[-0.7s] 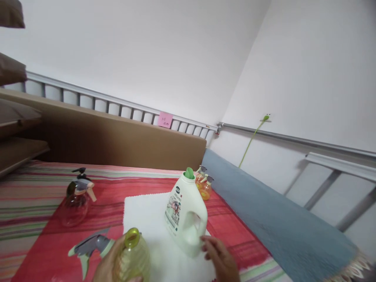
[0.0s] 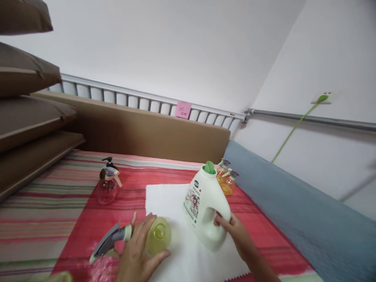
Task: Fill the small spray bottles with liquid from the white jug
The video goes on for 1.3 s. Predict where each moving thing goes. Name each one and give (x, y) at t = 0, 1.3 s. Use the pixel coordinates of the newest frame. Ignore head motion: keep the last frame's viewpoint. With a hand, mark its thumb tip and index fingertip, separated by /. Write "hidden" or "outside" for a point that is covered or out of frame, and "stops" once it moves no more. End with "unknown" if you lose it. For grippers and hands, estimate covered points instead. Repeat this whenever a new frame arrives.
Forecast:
white detergent jug: (206, 208) (231, 264)
grey spray head with green trigger: (110, 239) (126, 229)
left hand: (162, 249)/(155, 219) (169, 258)/(161, 223)
right hand: (217, 215)/(218, 215) (239, 250)/(244, 249)

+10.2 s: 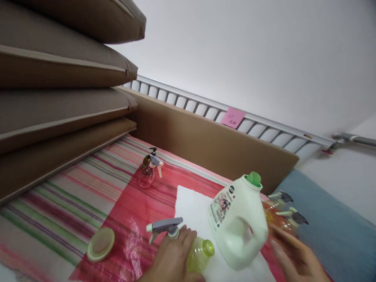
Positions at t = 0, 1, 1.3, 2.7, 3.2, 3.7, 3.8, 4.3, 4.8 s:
yellow spray bottle: (199, 255) (194, 248) stops
grey spray head with green trigger: (165, 227) (281, 220) (267, 226) (211, 233) (211, 231) (215, 236) (214, 233) (216, 237) (213, 239)
left hand: outside/(196, 233) (200, 278)/(194, 232) stops
right hand: (267, 237)/(267, 226) (271, 229)/(272, 227) (252, 231)/(252, 225) (201, 244)/(203, 239) (199, 243)/(201, 231) (204, 242)/(205, 230) (205, 241)/(205, 226) (202, 242)/(203, 225) (233, 275)/(224, 250)

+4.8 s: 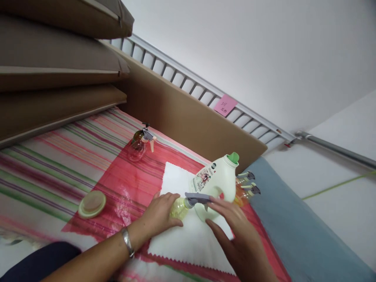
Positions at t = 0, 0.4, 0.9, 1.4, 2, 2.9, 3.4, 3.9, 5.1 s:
grey spray head with green trigger: (198, 199) (200, 211) (201, 212) (195, 200) (196, 204) (198, 207) (198, 199) (197, 202) (200, 203)
right hand: (210, 221)/(206, 206) (191, 201)/(185, 185) (209, 202)/(189, 201) (197, 202)/(192, 179) (209, 202)/(188, 197) (201, 207)/(197, 200) (201, 193)/(204, 202) (194, 203)/(192, 191) (196, 193)/(198, 185)

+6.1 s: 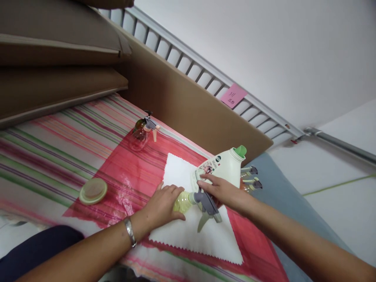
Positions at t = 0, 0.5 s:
right hand: (199, 180)/(199, 176) (203, 193)/(185, 185)

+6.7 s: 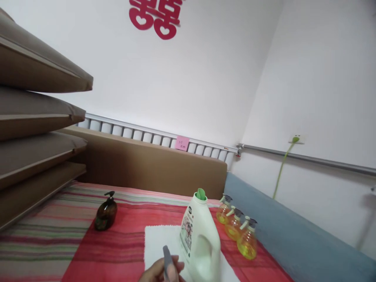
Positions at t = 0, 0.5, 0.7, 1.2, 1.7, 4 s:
grey spray head with pink trigger: hidden (163, 263) (155, 260) (111, 241) (160, 279) (162, 278)

